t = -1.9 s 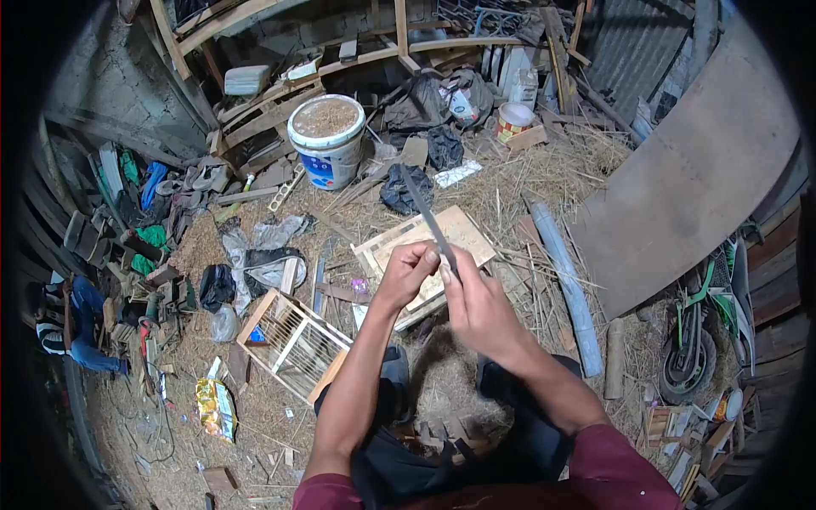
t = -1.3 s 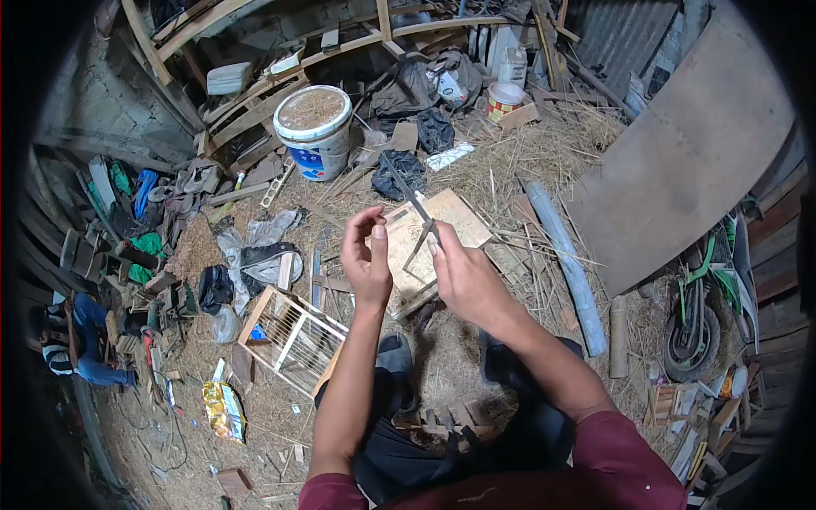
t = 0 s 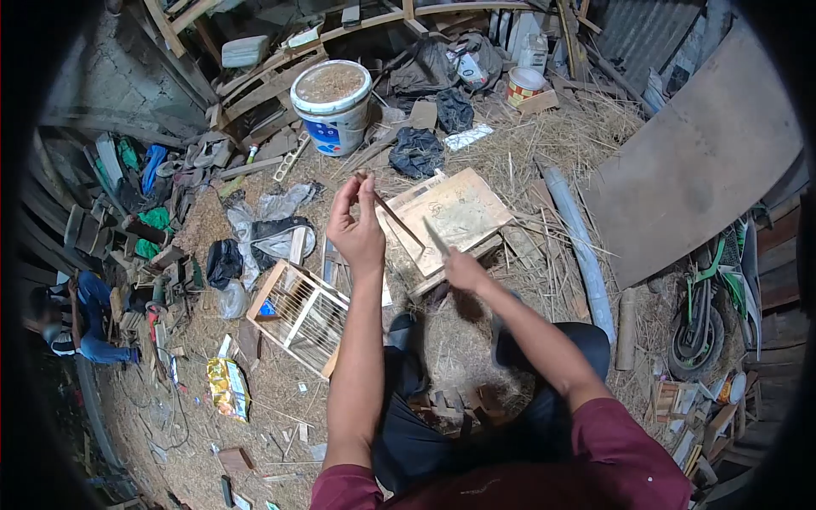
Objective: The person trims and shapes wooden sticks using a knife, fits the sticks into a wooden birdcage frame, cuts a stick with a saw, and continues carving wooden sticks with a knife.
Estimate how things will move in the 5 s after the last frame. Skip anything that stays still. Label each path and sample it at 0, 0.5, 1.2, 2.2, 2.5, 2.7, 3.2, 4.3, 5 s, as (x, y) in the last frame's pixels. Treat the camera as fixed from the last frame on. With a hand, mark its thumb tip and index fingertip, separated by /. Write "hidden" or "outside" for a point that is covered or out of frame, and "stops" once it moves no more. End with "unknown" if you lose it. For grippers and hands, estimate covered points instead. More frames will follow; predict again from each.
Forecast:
black-handled knife: (441, 246) (455, 186) (451, 191) (451, 186) (453, 181) (455, 184) (461, 181) (451, 181) (426, 199)
thin wooden stick: (389, 212) (401, 216) (443, 211) (447, 211) (454, 208) (454, 210) (460, 208) (453, 207) (433, 194)
left hand: (367, 185)/(358, 174) (386, 197)/(383, 185) (443, 219)/(438, 204) (441, 219)/(442, 207) (448, 218)/(448, 204) (446, 217)/(448, 205) (453, 215)/(454, 203) (450, 213)/(449, 200) (429, 201)/(425, 182)
right hand: (444, 261)/(449, 259) (456, 215)/(449, 200) (463, 234)/(457, 194) (462, 237)/(463, 194) (466, 229)/(466, 189) (468, 233)/(468, 192) (476, 232)/(474, 190) (469, 226)/(466, 189) (444, 232)/(444, 222)

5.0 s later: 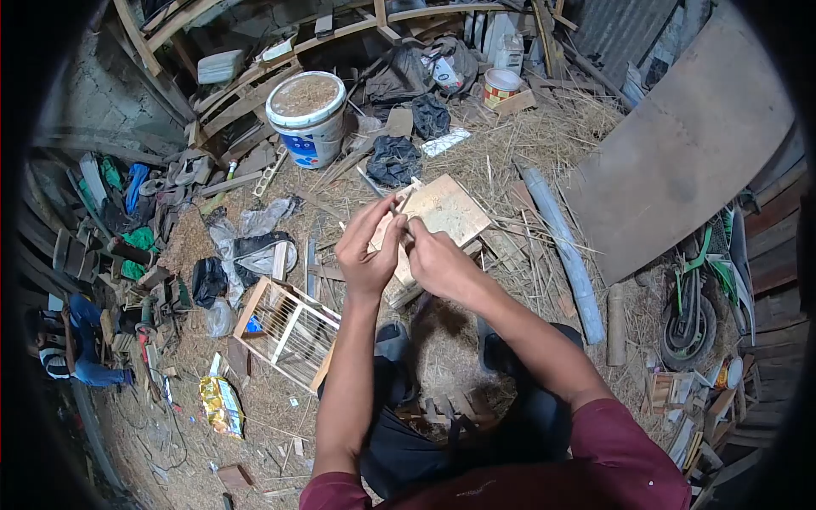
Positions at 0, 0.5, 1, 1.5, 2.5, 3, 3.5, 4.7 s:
black-handled knife: (396, 212) (407, 249) (458, 189) (492, 169) (517, 171) (469, 180) (435, 188) (426, 180)
thin wooden stick: (400, 208) (381, 232) (339, 206) (358, 205) (373, 206) (425, 210) (414, 217) (344, 203)
left hand: (398, 216)/(391, 197) (352, 216)/(349, 205) (263, 223)/(261, 217) (264, 229)/(264, 222) (286, 225)/(282, 218) (417, 233)/(406, 200) (414, 227)/(412, 209) (300, 202)/(287, 202)
right hand: (416, 244)/(417, 234) (414, 269)/(418, 261) (446, 198)/(444, 211) (482, 179)/(470, 193) (500, 185)/(490, 180) (458, 212)/(458, 198) (434, 224)/(433, 192) (420, 208)/(432, 198)

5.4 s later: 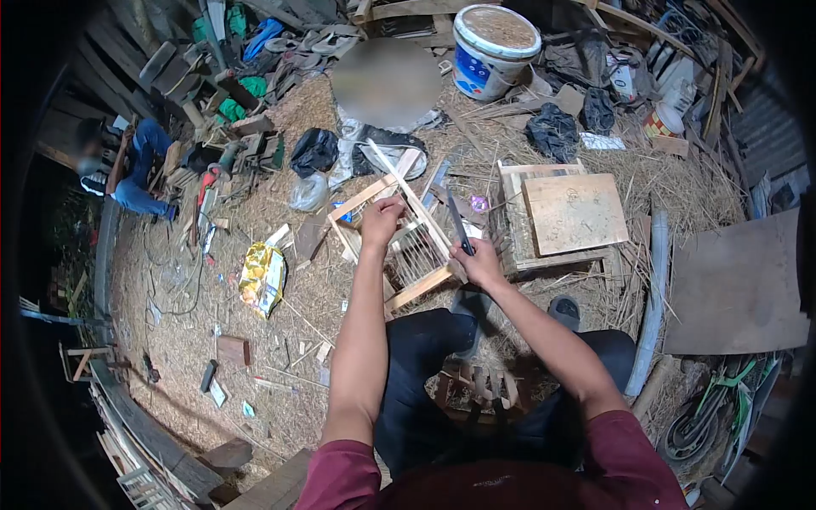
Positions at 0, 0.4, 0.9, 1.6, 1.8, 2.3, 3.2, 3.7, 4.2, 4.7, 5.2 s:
black-handled knife: (460, 231) (468, 246) (470, 236) (644, 166) (664, 192) (658, 203) (606, 220) (604, 231) (607, 232) (605, 231) (598, 232)
thin wooden stick: (414, 204) (438, 210) (443, 195) (622, 60) (660, 108) (641, 115) (578, 191) (571, 186) (572, 183) stops
wooden birdcage frame: (395, 240) (395, 236) (403, 228) (533, 152) (572, 177) (576, 186) (586, 191) stops
left hand: (404, 204)/(402, 204) (362, 251)/(344, 251) (357, 238)/(352, 233) (473, 158)/(454, 146) (518, 169)/(506, 156) (548, 177)/(531, 170) (567, 164)/(557, 145) (563, 157)/(554, 153) (567, 171)/(556, 156) (567, 170)/(557, 162) (567, 169)/(553, 146)
right hand: (453, 250)/(456, 251) (459, 259)/(463, 260) (458, 252)/(461, 254) (627, 179)/(623, 182) (648, 206)/(645, 207) (646, 219)/(642, 220) (599, 240)/(606, 242) (583, 265)/(601, 266) (587, 266)/(602, 267) (596, 261)/(604, 260) (595, 257)/(601, 258)

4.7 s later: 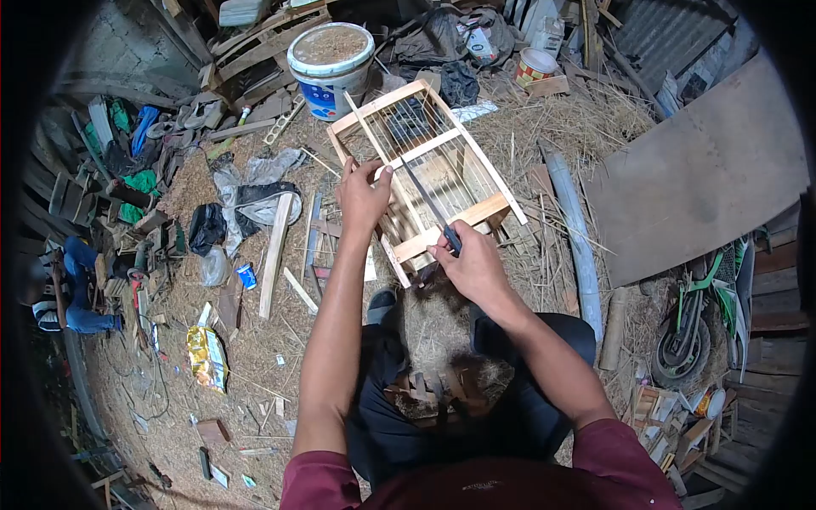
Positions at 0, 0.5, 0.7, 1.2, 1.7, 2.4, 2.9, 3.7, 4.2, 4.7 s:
black-handled knife: (437, 215) (433, 219) (432, 215) (427, 214) (429, 208) (424, 215) (427, 212) (424, 212) (428, 209) (414, 204)
thin wooden stick: (393, 178) (391, 175) (390, 169) (387, 169) (387, 168) (382, 157) (386, 162) (389, 172) (388, 177) (331, 157)
left hand: (388, 169)/(380, 164) (387, 167)/(370, 150) (387, 166)/(372, 149) (386, 167)/(373, 145) (384, 167)/(372, 148) (368, 143)/(367, 143) (357, 115)/(363, 107) (342, 114)/(353, 115) (339, 113)/(351, 112) (270, 117)/(276, 111)
right hand: (438, 250)/(449, 245) (436, 246)/(449, 243) (435, 245)/(444, 240) (432, 245)/(440, 238) (429, 240)/(436, 233) (428, 241)/(433, 232) (429, 240)/(435, 234) (425, 239)/(430, 231) (428, 236)/(429, 234) (418, 236)/(429, 238)

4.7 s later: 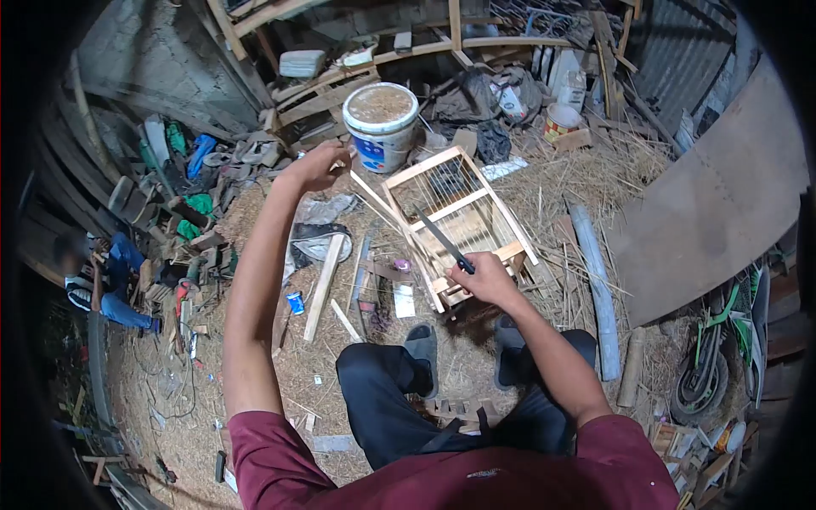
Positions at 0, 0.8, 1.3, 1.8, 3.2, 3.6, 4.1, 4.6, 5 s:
black-handled knife: (450, 247) (411, 190) (401, 207) (429, 205) (456, 220) (452, 214) (437, 202) (437, 202) hidden
thin wooden stick: (388, 208) (392, 256) (414, 270) (430, 286) (425, 288) (400, 235) (290, 174) (47, 344) hidden
left hand: (341, 172)/(346, 168) (340, 234)/(338, 221) (375, 261)/(373, 247) (399, 247)/(388, 228) (416, 231)/(424, 236) (403, 203)/(409, 205) (292, 168)/(295, 168) (61, 307)/(62, 298) unknown
right hand: (452, 271)/(460, 274) (400, 235)/(403, 230) (395, 258)/(401, 255) (411, 250)/(411, 251) (467, 243)/(471, 225) (457, 213)/(463, 193) (347, 101)/(351, 98) (46, 243)/(54, 239) unknown

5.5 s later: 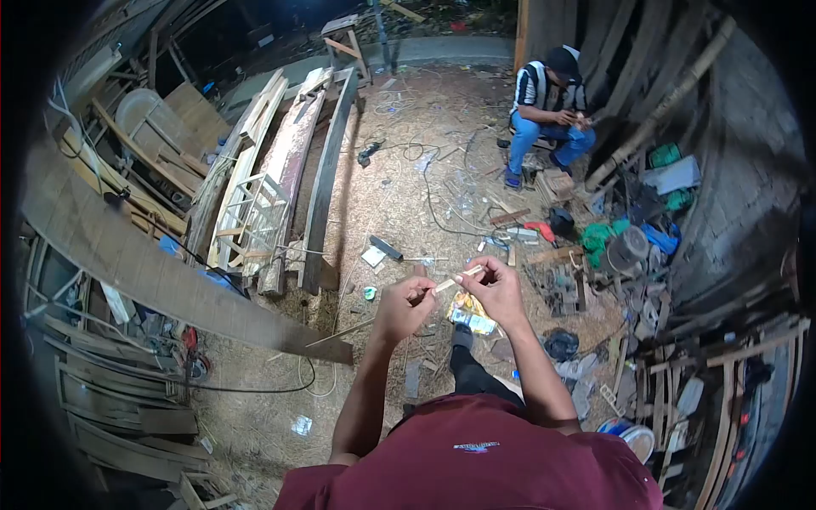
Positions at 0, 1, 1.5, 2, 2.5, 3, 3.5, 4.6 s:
thin wooden stick: (395, 310) (357, 132) (350, 80) (341, 48) (321, 53) (306, 90) (317, 94) (322, 34)
hand saw: (305, 110) (305, 110) (305, 110) (305, 110) (305, 110) (305, 110) (305, 110) (323, 29)
left hand: (432, 295)/(435, 288) (368, 115)/(368, 117) (354, 73)/(354, 74) (340, 45)/(340, 47) (321, 54)/(320, 55) (308, 89)/(309, 91) (318, 93)/(319, 94) (315, 34)/(314, 33)
right hand: (461, 281)/(467, 271) (396, 92)/(399, 85) (368, 50)/(367, 46) (356, 37)/(357, 39) (333, 39)/(335, 41) (319, 75)/(320, 75) (318, 97)/(315, 100) (337, 22)/(339, 22)

